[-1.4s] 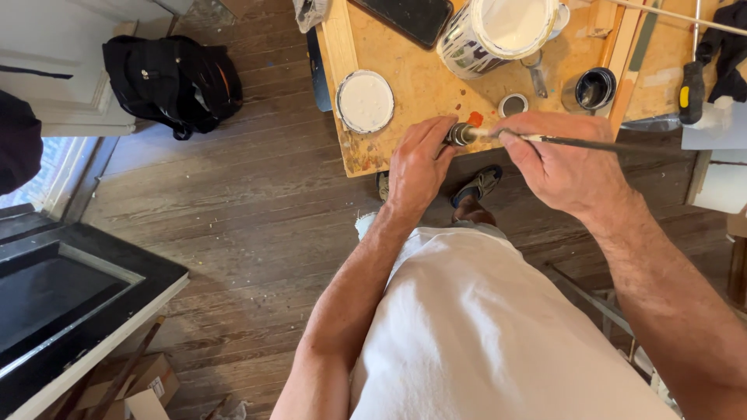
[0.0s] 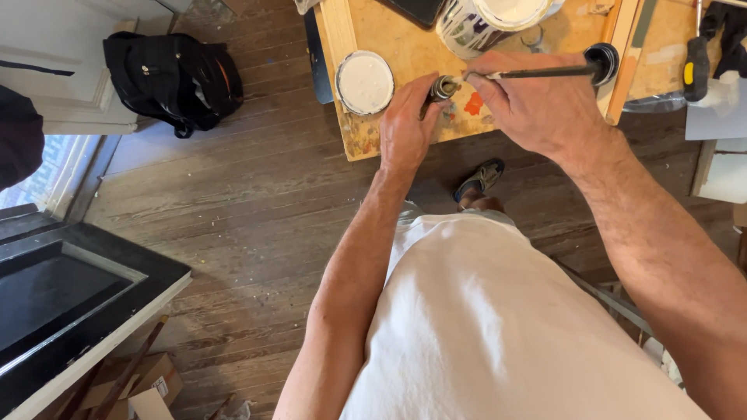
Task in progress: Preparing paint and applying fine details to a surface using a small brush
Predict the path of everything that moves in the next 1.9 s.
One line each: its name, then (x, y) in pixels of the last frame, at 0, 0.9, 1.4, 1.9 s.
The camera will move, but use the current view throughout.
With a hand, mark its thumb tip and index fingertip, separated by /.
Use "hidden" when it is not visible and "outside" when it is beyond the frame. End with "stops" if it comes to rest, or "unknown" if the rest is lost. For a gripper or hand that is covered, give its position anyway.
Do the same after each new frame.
long thin paintbrush: (535, 73) (599, 80) (594, 105) (592, 96)
right hand: (475, 80)/(476, 79) (551, 74)/(537, 87) (519, 98)/(506, 89) (519, 96)/(504, 91)

